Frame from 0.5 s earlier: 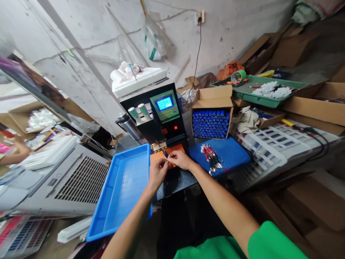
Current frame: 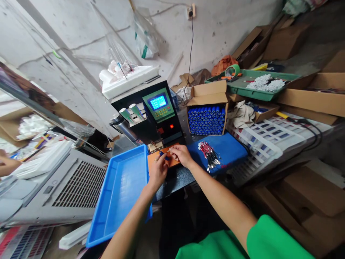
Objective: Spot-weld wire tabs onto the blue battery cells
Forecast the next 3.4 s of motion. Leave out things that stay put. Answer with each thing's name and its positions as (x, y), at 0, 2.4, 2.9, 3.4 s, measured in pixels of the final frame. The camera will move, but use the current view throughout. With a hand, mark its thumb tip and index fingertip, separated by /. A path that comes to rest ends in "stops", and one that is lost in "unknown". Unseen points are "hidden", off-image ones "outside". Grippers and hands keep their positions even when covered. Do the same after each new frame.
right hand: (169, 148)/(172, 153) (161, 151)/(163, 153) unknown

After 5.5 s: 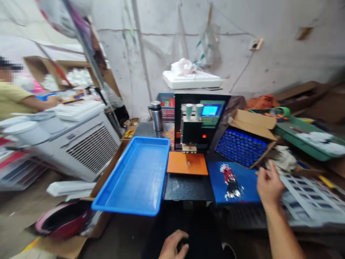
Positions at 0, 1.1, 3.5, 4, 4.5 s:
right hand: (261, 167)/(269, 160) (222, 222)/(219, 213) outside outside outside

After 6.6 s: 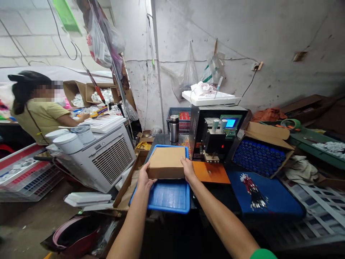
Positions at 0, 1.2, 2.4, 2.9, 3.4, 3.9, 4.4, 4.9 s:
lidded cardboard box of bare blue cells: (167, 163) (173, 160) (168, 169) (165, 166) (167, 162) (173, 160) (174, 160) (176, 160)
flat cardboard liner sheet: hidden (174, 162) (114, 176) hidden hidden hidden hidden hidden
left hand: (150, 161)/(152, 161) (162, 156)/(158, 154) (110, 186)/(108, 186) unknown
right hand: (182, 157)/(179, 158) (182, 139)/(179, 136) (184, 147)/(184, 141) (184, 151)/(183, 145) (184, 143)/(181, 138) (184, 136)/(180, 133) stops

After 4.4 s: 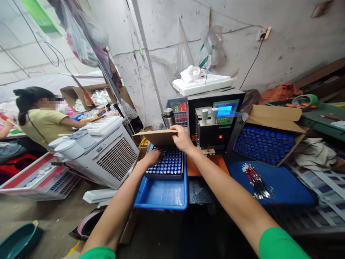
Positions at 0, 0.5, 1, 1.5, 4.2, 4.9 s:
lidded cardboard box of bare blue cells: (166, 160) (168, 159) (167, 159) (168, 158) (156, 172) (163, 151)
right hand: (175, 135)/(170, 130) (175, 133)/(169, 129) (175, 133)/(170, 129) (174, 123)/(170, 121) (170, 154)/(171, 149) (174, 133)/(175, 132)

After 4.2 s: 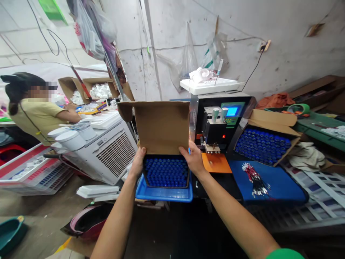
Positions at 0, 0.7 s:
lidded cardboard box of bare blue cells: (165, 164) (169, 145)
right hand: (180, 146)/(180, 143) (181, 129)/(181, 128)

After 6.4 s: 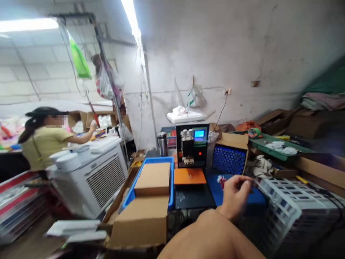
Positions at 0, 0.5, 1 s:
open cardboard box of blue cells: (230, 156) (230, 156) (225, 151)
left hand: (251, 182)/(252, 184) (232, 163)/(229, 166) unknown

